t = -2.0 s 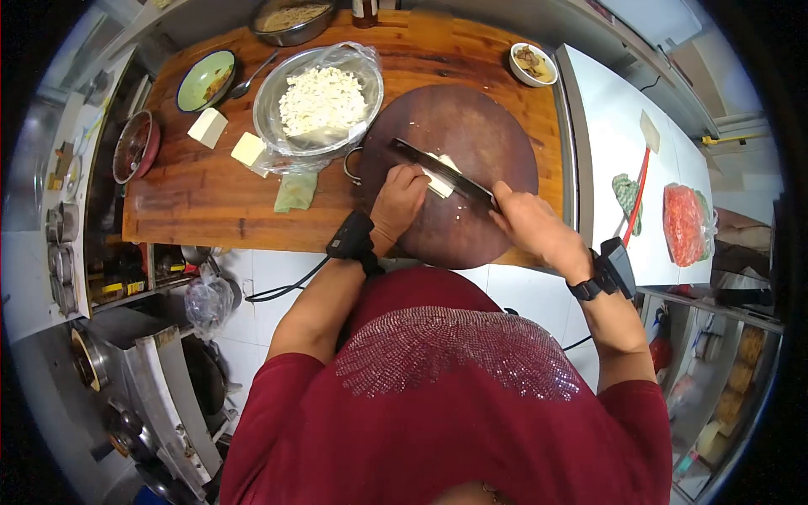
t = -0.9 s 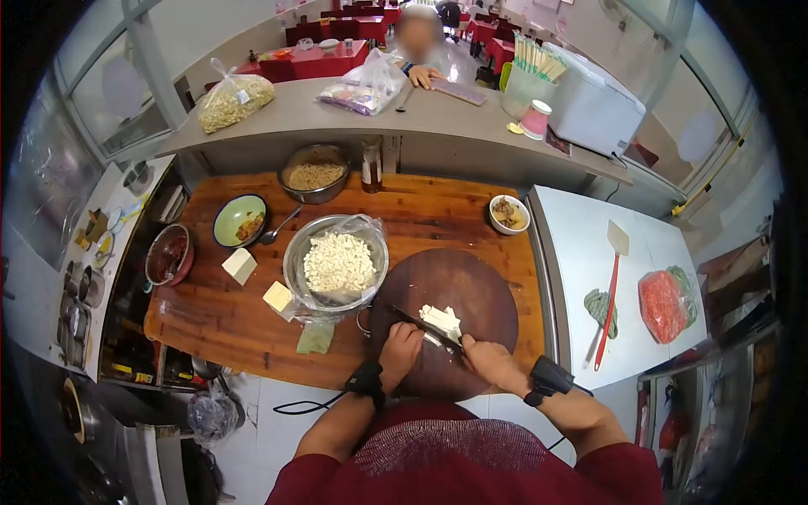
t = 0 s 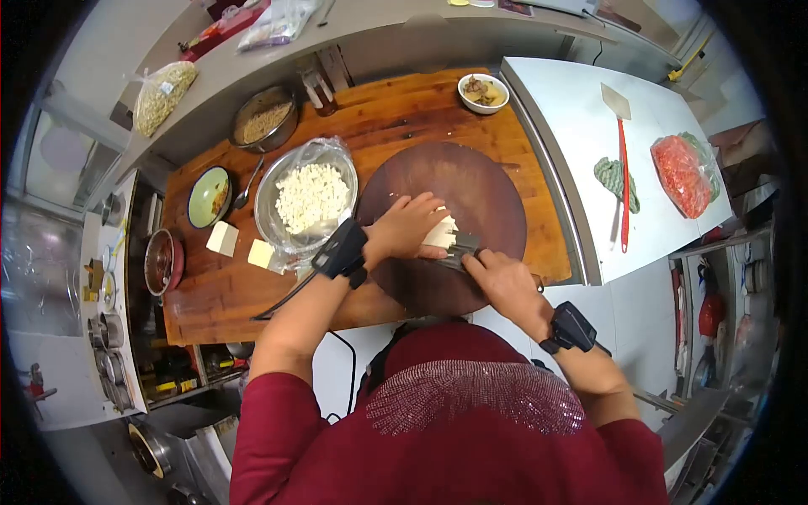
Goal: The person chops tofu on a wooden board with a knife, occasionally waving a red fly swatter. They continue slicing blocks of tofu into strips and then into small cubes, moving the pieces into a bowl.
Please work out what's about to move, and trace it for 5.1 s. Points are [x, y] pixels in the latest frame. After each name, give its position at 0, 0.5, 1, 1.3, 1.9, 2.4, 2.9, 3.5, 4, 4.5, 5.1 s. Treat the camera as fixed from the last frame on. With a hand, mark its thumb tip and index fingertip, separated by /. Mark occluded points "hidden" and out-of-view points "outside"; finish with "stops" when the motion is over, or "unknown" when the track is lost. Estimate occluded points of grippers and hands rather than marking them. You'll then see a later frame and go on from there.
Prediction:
cleaver with wooden handle: [460, 250] [453, 277] [518, 271] [505, 254] [447, 222] [433, 210] [424, 193] [427, 203] [426, 205] [427, 209] [426, 213]
left hand: [439, 251]/[443, 212] [421, 245]/[438, 201] [421, 252]/[459, 218] [417, 261]/[438, 223] [431, 240]/[413, 211] [420, 219]/[416, 213] stops
right hand: [484, 277]/[472, 261] [506, 310]/[492, 295] [557, 332]/[556, 312] [541, 316]/[543, 296] [481, 264]/[477, 236] [475, 253]/[458, 216] [477, 233]/[447, 200] [479, 246]/[451, 213] [482, 250]/[451, 217] [483, 255]/[452, 220] [482, 260]/[452, 225]

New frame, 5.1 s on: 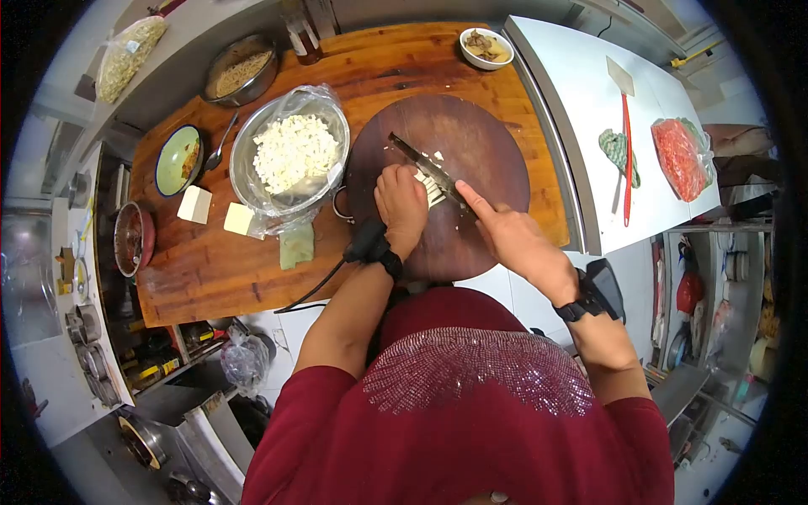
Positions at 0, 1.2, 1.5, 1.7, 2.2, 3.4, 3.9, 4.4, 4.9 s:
cleaver with wooden handle: [433, 170] [438, 186] [425, 182] [430, 179] [419, 184] [415, 187] [414, 192] [417, 202] [411, 194]
left hand: [416, 181]/[413, 171] [410, 182]/[407, 174] [409, 182]/[406, 174] [403, 179]/[400, 174] [401, 190]/[401, 180] [402, 193]/[400, 185] [400, 192]/[398, 185] [393, 199]/[390, 192] [395, 201]/[392, 193]
right hand: [493, 225]/[463, 186] [498, 240]/[466, 199] [474, 235]/[453, 196] [488, 235]/[459, 193] [475, 241]/[446, 203] [469, 242]/[442, 202] [469, 248]/[443, 209] [486, 256]/[451, 214] [482, 247]/[443, 208]

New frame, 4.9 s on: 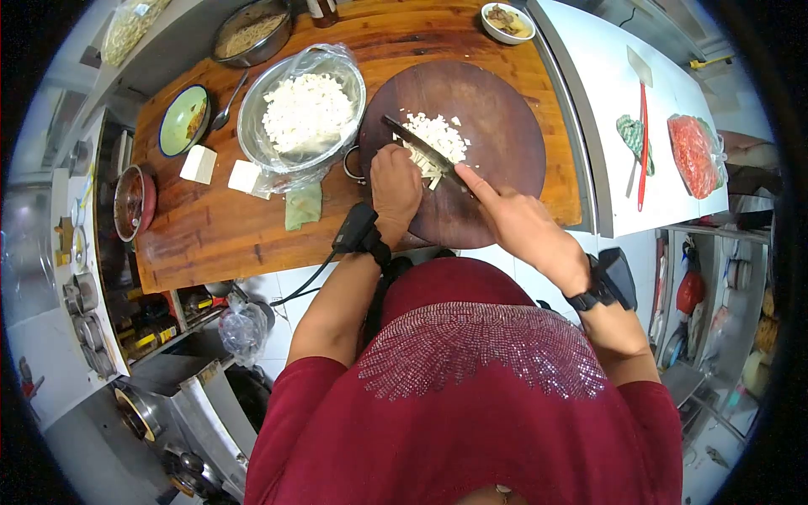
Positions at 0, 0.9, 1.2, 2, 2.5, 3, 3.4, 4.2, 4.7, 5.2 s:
cleaver with wooden handle: [429, 153] [427, 164] [426, 160] [422, 169] [427, 177] [446, 178] [440, 191] [506, 175] [479, 149] [513, 146]
left hand: [410, 163]/[407, 153] [407, 164]/[403, 157] [407, 167]/[404, 159] [406, 171]/[402, 166] [397, 173]/[395, 166] [418, 192]/[414, 186] [415, 194]/[411, 188] [458, 153]/[436, 116] [418, 138]/[467, 116] [429, 136]/[420, 121]
right hand: [500, 212]/[463, 169] [492, 223]/[458, 183] [493, 216]/[459, 174] [480, 218]/[451, 180] [479, 224]/[456, 182] [501, 228]/[482, 187] [497, 234]/[473, 195] [542, 221]/[534, 175] [529, 185]/[508, 159] [538, 189]/[536, 152]

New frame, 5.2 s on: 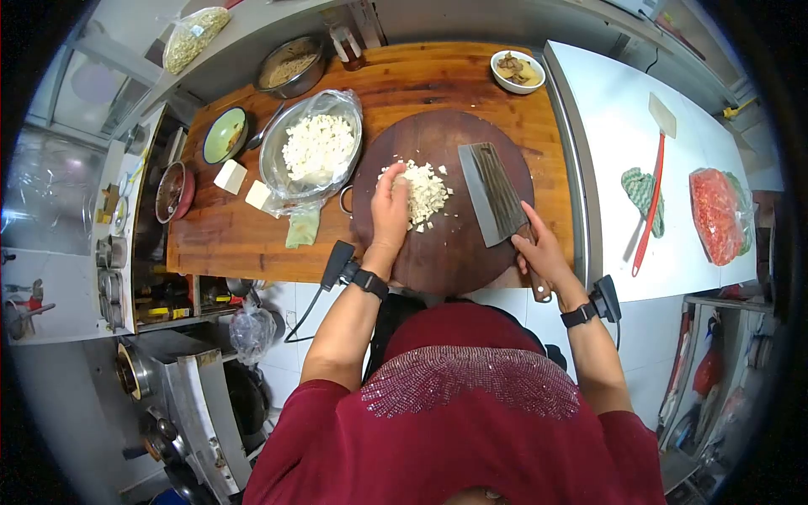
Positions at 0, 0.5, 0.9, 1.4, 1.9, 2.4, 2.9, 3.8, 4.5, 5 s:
cleaver with wooden handle: [494, 197] [452, 200] [443, 212] [443, 196] [322, 155] [310, 154] [305, 173] [422, 181] [350, 147] [383, 166]
pile of cut tofu pieces: [422, 193] [415, 188] [411, 173] [413, 151] [308, 133] [299, 123] hidden hidden hidden hidden
left hand: [402, 181]/[399, 167] [413, 181]/[384, 168] [425, 176]/[406, 165] [425, 155]/[406, 141] [312, 123]/[306, 117] [311, 136]/[306, 128] [316, 122]/[311, 106] [370, 178]/[365, 164] [300, 108]/[301, 90] [268, 199]/[257, 169]
right hand: [514, 243]/[520, 205] [473, 243]/[478, 204] [452, 245]/[456, 203] [449, 236]/[458, 189] [318, 178]/[339, 147] [311, 189]/[336, 158] [313, 216]/[331, 174] [439, 225]/[452, 193] [382, 212]/[385, 159] [399, 227]/[417, 184]

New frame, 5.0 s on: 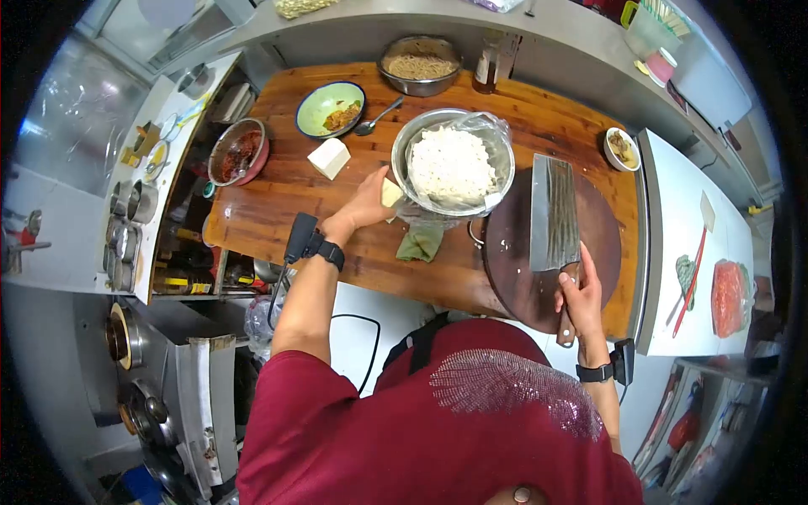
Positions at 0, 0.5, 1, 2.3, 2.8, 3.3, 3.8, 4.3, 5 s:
cleaver with wooden handle: [554, 217] [577, 235] [617, 247] [572, 243] [602, 248] [581, 248] [591, 248] [572, 240] [569, 243]
tofu block: [391, 193] [393, 212] [559, 258] [558, 258] [548, 258] [550, 251] [562, 261] stops
left hand: [394, 200]/[386, 163] [404, 228]/[386, 189] [552, 266]/[576, 242] [564, 260]/[569, 245] [558, 260]/[565, 247] [557, 259]/[565, 244] [565, 260]/[568, 249] stops
right hand: [561, 277]/[576, 243] [579, 292]/[598, 262] [627, 306]/[636, 290] [601, 280]/[604, 272] [627, 284]/[623, 276] [601, 275]/[598, 268] [625, 286]/[627, 277] [604, 275]/[605, 267] [602, 281]/[603, 272]

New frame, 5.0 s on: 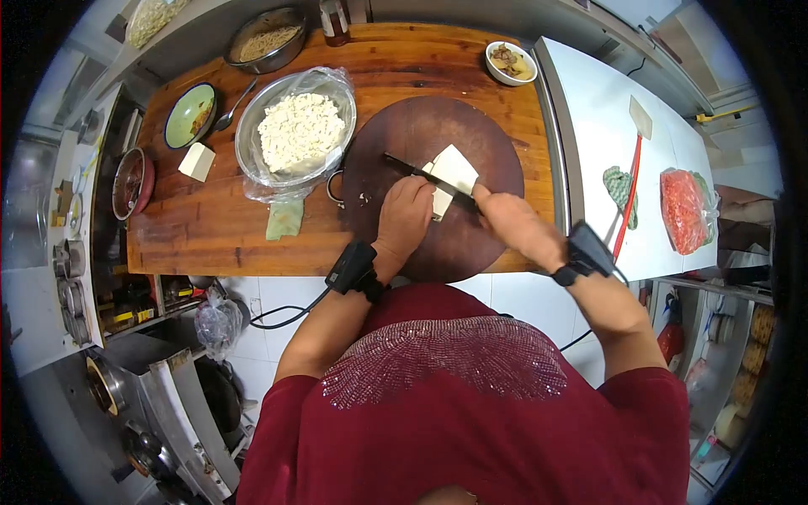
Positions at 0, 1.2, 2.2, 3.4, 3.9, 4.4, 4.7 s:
cleaver with wooden handle: [434, 179] [441, 176] [434, 181] [438, 192] [425, 185] [438, 195] [427, 195]
left hand: [429, 198]/[432, 190] [427, 206]/[431, 196] [423, 209]/[429, 199] [422, 209]/[425, 202] stops
right hand: [489, 214]/[488, 203] [493, 213]/[498, 200] [488, 214]/[494, 201] [498, 222]/[498, 210] [479, 213]/[481, 204] [500, 225]/[502, 214] [491, 224]/[485, 214]

